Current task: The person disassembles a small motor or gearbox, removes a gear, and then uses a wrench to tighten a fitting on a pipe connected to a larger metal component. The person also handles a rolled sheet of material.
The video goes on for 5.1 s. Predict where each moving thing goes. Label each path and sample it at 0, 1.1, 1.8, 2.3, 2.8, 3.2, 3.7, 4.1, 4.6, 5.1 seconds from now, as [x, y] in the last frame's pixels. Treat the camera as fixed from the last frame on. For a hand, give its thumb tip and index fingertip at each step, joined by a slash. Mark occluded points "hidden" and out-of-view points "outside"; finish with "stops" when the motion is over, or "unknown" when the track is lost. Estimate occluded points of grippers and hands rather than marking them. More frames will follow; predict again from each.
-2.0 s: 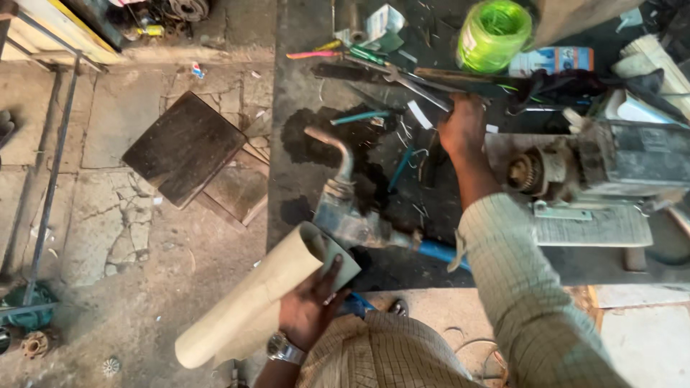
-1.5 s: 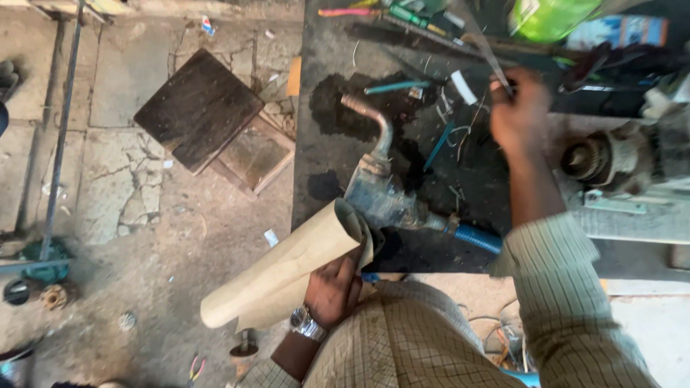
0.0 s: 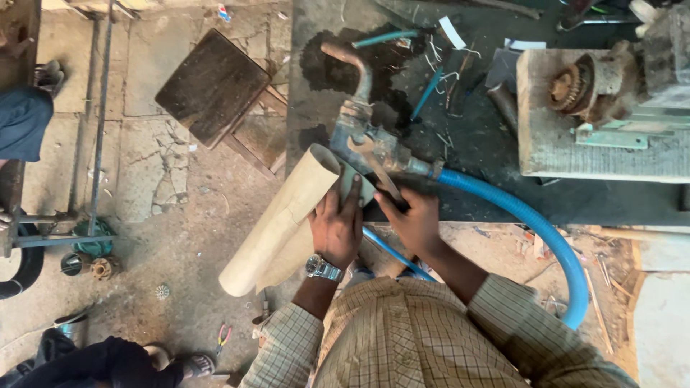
steel wrench: [382, 175] [376, 159] [373, 155] [375, 157] [374, 163] [374, 161] [375, 160] [377, 159] [400, 198] [399, 200]
left hand: [361, 208]/[356, 176] [355, 215]/[342, 176] [360, 213]/[340, 175] [359, 199]/[341, 165] [363, 203]/[345, 167] [363, 192]/[342, 164] [364, 198]/[341, 162] [364, 199]/[354, 171] [363, 199]/[359, 173] [363, 199]/[347, 170]
right hand: [380, 196]/[385, 190] [370, 183]/[376, 184] [369, 180]/[374, 178] [369, 182]/[375, 179] [372, 184]/[376, 178] [373, 186]/[374, 177] [373, 186]/[375, 175] [375, 185]/[378, 176] [412, 218]/[414, 200] [422, 229]/[412, 201]

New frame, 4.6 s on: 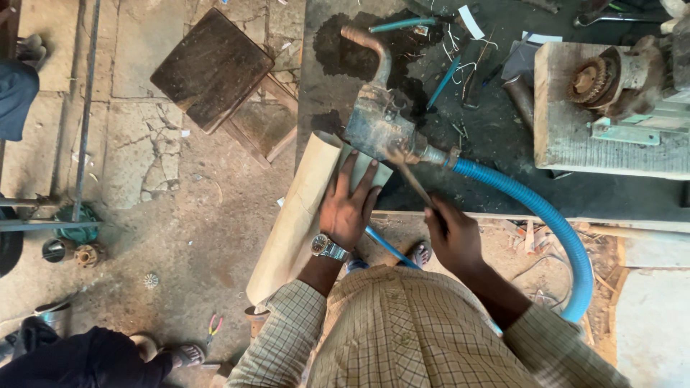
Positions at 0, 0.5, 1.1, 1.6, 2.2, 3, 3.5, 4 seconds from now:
steel wrench: [417, 189] [418, 190] [421, 184] [418, 179] [405, 180] [401, 176] [405, 175] [414, 173]
left hand: [378, 189]/[376, 162] [378, 189]/[364, 158] [378, 188]/[363, 158] [378, 188]/[363, 160] [378, 188]/[363, 162] [378, 188]/[355, 157] stops
right hand: [426, 209]/[428, 191] [436, 220]/[429, 191] [439, 218]/[430, 188] [437, 213]/[428, 184] [432, 208]/[418, 179] [426, 203]/[411, 175] [430, 205]/[415, 177] [437, 205]/[426, 176]

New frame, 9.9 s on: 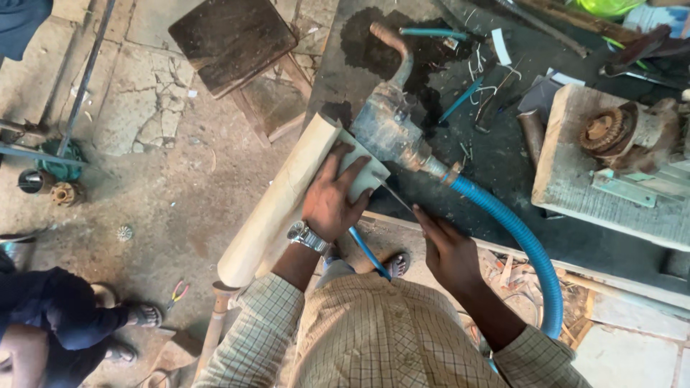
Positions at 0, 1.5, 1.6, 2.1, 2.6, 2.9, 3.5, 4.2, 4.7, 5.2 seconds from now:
rolled beige sheet: [284, 199] [280, 197] [279, 198] [277, 197] [276, 196] [275, 198] [279, 200] [278, 201] [273, 208] [275, 212]
right hand: [432, 236]/[420, 210] [428, 229]/[420, 204] [428, 230]/[417, 205] [428, 229]/[417, 205] [433, 225]/[419, 203] [434, 226]/[420, 204] [436, 223]/[423, 199] [440, 225]/[423, 202] [445, 230]/[424, 201] [447, 229]/[425, 199]

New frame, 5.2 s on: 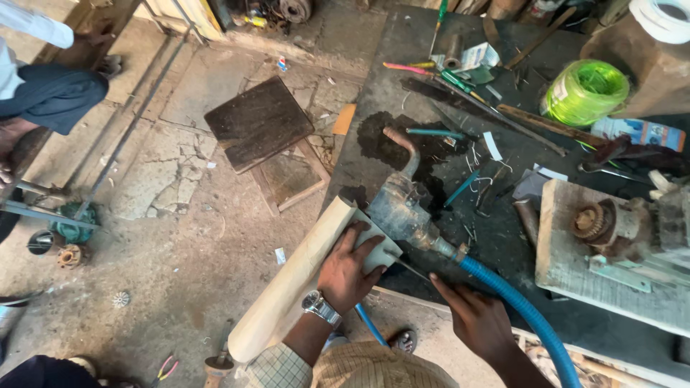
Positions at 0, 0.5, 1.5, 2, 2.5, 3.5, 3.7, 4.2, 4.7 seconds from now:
rolled beige sheet: [296, 280] [296, 279] [293, 267] [291, 265] [292, 266] [304, 260] [307, 256] [308, 268] [302, 270]
steel wrench: [422, 276] [524, 231] [503, 211] [503, 211] [503, 211] [513, 204] [532, 250] [413, 311] [411, 308]
right hand: [456, 302]/[435, 272] [521, 262]/[526, 245] [413, 256]/[414, 249] [399, 255]/[397, 245] [394, 261]/[384, 245] [508, 235]/[514, 236] [499, 286]/[494, 286] [414, 334]/[412, 324] [412, 333]/[411, 325]

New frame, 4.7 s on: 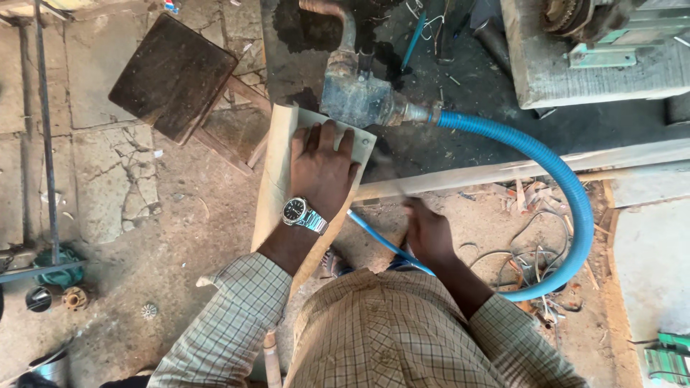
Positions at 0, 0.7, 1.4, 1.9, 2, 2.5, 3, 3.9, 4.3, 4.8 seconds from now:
rolled beige sheet: [280, 192] [277, 186] [269, 193] [272, 185] [271, 183] stops
steel wrench: [402, 190] [402, 162] [393, 153] [381, 163] [372, 163] [372, 160] [372, 157] [378, 155] [375, 159] [411, 155]
left hand: [357, 166]/[347, 131] [351, 165]/[342, 128] [350, 164]/[328, 120] [350, 164]/[330, 122] [350, 165]/[331, 123] [350, 165]/[329, 121] [351, 164]/[329, 122] [350, 163]/[328, 121] [350, 162]/[329, 122] [347, 162]/[340, 123]
right hand: [411, 209]/[408, 203] [425, 191]/[420, 177] [420, 187]/[405, 158] [395, 206]/[385, 174] [393, 209]/[384, 176] [390, 208]/[382, 177] [386, 203]/[379, 173] [389, 202]/[384, 171] [389, 203]/[383, 172] [402, 189]/[407, 176]

